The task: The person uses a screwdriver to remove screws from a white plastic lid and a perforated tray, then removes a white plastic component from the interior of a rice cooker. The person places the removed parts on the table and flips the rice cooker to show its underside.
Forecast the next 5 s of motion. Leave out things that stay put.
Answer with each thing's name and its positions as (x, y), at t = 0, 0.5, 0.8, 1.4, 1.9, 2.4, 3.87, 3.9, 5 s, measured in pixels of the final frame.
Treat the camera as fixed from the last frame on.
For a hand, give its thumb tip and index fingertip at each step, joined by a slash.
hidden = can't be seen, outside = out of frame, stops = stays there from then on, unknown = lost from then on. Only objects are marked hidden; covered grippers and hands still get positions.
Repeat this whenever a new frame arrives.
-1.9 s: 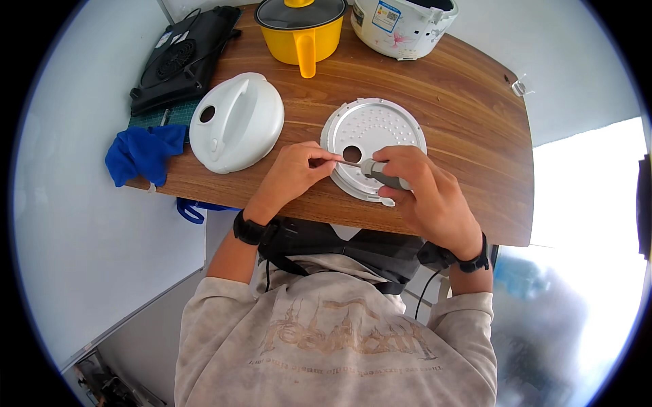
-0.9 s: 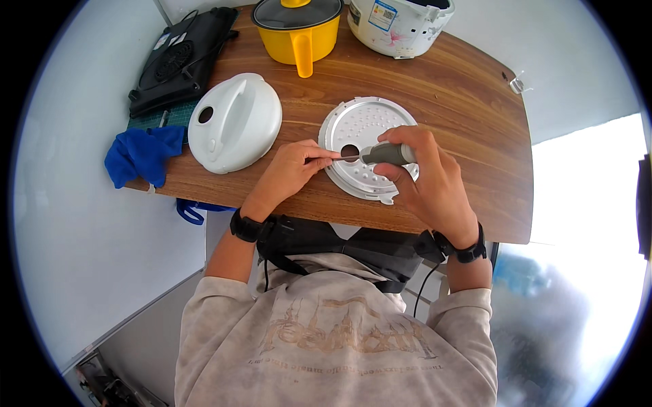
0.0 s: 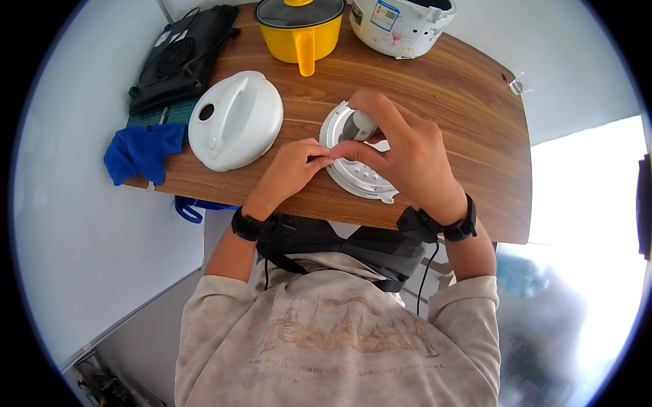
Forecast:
left hand: (328, 160)/(332, 150) (330, 160)/(330, 154) (331, 160)/(334, 155) (331, 159)/(333, 155) (329, 160)/(332, 157) (328, 160)/(333, 154) (341, 169)/(333, 156) stops
right hand: (337, 152)/(356, 107) (330, 153)/(335, 107) (350, 143)/(344, 94) (345, 148)/(337, 108) (354, 144)/(340, 104) (350, 134)/(337, 104) (340, 131)/(351, 110) (340, 128)/(354, 110) (328, 117)/(352, 110)

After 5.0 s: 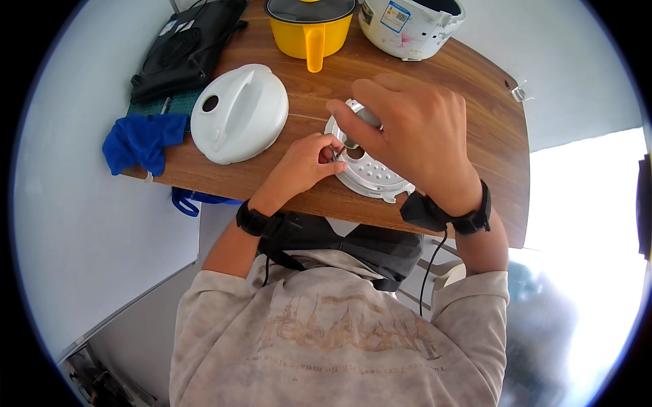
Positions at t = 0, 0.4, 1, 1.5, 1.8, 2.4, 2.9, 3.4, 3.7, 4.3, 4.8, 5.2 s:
grey-handled screwdriver: (361, 126) (351, 122) (370, 121) (348, 127) (345, 127) (353, 129) (346, 128) (367, 129) (351, 129) (364, 131) (358, 128) (358, 126)
right hand: (338, 113)/(363, 109) (338, 129)/(354, 109) (342, 130)/(375, 105) (335, 140)/(331, 112) (356, 137)/(338, 106) (336, 122)/(365, 111) (356, 138)/(340, 111) (344, 127)/(382, 122) (343, 123)/(361, 106) (345, 139)/(374, 115) (344, 137)/(350, 110) (350, 142)/(356, 109)

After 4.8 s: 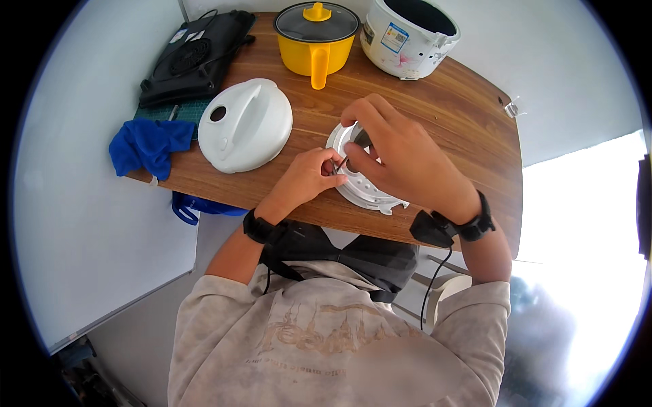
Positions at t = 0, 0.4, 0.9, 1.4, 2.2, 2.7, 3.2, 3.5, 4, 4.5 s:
grey-handled screwdriver: (361, 142) (361, 141) (357, 152) (348, 152) (429, 148) (434, 197) (432, 191) (404, 177) (314, 126) (328, 133)
round perforated inner lid: (373, 163) (373, 163) (373, 163) (373, 163) (373, 163) (374, 162) (371, 159) (324, 142) (240, 116) (242, 117)
left hand: (345, 180)/(338, 168) (345, 180)/(339, 168) (342, 179)/(334, 166) (343, 181)/(335, 168) (337, 184)/(340, 166) (331, 157)/(321, 137) (338, 153)/(326, 130) (279, 136)/(270, 116) (202, 123)/(197, 112) (203, 120)/(193, 110)
right hand: (347, 150)/(354, 126) (353, 155)/(359, 126) (336, 151)/(362, 136) (341, 170)/(347, 139) (435, 123)/(450, 121) (421, 187)/(423, 166) (415, 184)/(417, 158) (383, 170)/(380, 138) (288, 120)/(279, 109) (296, 118)/(297, 99)

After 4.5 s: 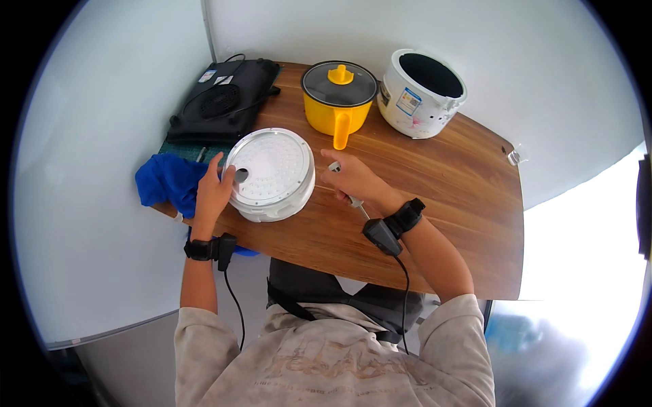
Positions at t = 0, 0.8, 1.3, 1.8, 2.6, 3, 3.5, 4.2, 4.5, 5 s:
grey-handled screwdriver: (347, 191) (476, 150) (470, 134) (467, 129) (489, 253) (484, 255) stops
white rice cooker body: (422, 94) (422, 94) (420, 95) (423, 95) (420, 217) (412, 222) (411, 221) stops
square white plastic latch piece: hidden hidden hidden (428, 221) (428, 221) (428, 221) (428, 221) (412, 222) stops
left hand: (231, 167)/(221, 155) (214, 151)/(205, 140) (393, 82)/(383, 84) (407, 77)/(390, 81) (373, 252)/(361, 207) (364, 257)/(352, 212) (388, 214)/(379, 200) (365, 237)/(383, 243) (371, 234)/(396, 243) (368, 224)/(393, 237)
right hand: (320, 177)/(320, 157) (460, 109)/(461, 110) (456, 89)/(455, 109) (455, 101)/(454, 110) (472, 230)/(463, 214) (466, 232)/(457, 211) (464, 227)/(454, 207) stops

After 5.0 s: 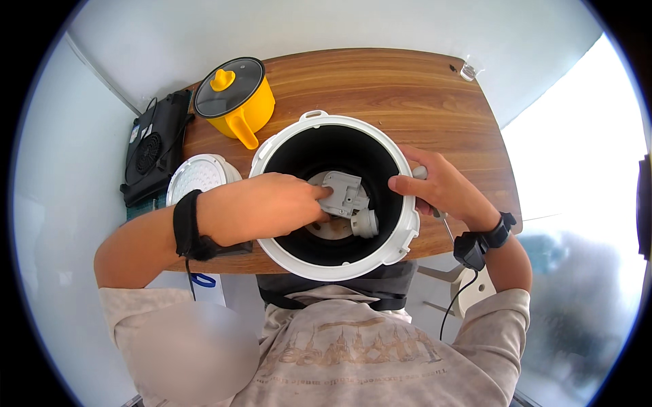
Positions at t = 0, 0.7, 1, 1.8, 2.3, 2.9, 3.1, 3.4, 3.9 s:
grey-handled screwdriver: (433, 205) (431, 206) (433, 206) (432, 205) (434, 204) (433, 206) (432, 207) (432, 204) (426, 191)
square white plastic latch piece: (342, 194) (317, 180) (313, 178) (277, 181) (268, 199) (210, 168) (239, 174) (251, 173) (255, 169)
left hand: (288, 218)/(323, 219) (301, 182)/(299, 172) (297, 170)/(301, 154) (246, 172)/(258, 152) (235, 179)/(255, 161) (198, 148)/(206, 141) (231, 158)/(237, 152) (250, 160)/(256, 156) (260, 165)/(266, 158)
right hand: (390, 182)/(382, 165) (390, 181)/(382, 159) (390, 180)/(382, 158) (391, 180)/(383, 160) (394, 178)/(387, 162) (392, 177)/(386, 160) (391, 178)/(384, 159) (393, 180)/(385, 157) (394, 183)/(388, 151)

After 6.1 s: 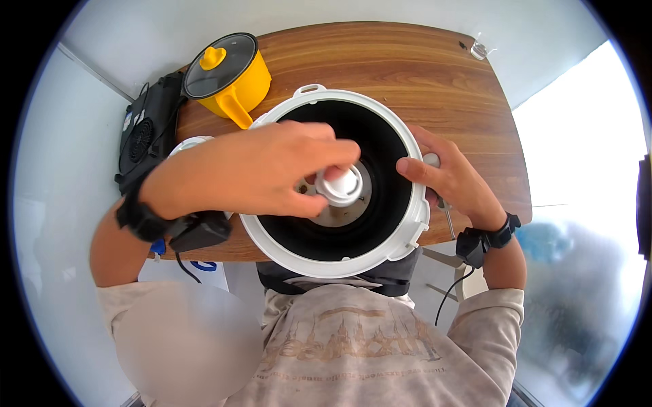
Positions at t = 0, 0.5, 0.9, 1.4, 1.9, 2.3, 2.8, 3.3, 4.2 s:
round white plastic valve cap: (340, 184) (199, 162) (244, 203) hidden hidden hidden hidden hidden hidden
left hand: (310, 201)/(327, 176) (197, 186)/(179, 173) (246, 218)/(239, 206) (257, 214)/(254, 199) (283, 221)/(277, 212) (350, 202)/(347, 196) (346, 200)/(350, 199) (352, 193)/(359, 188) (281, 121)/(285, 114)

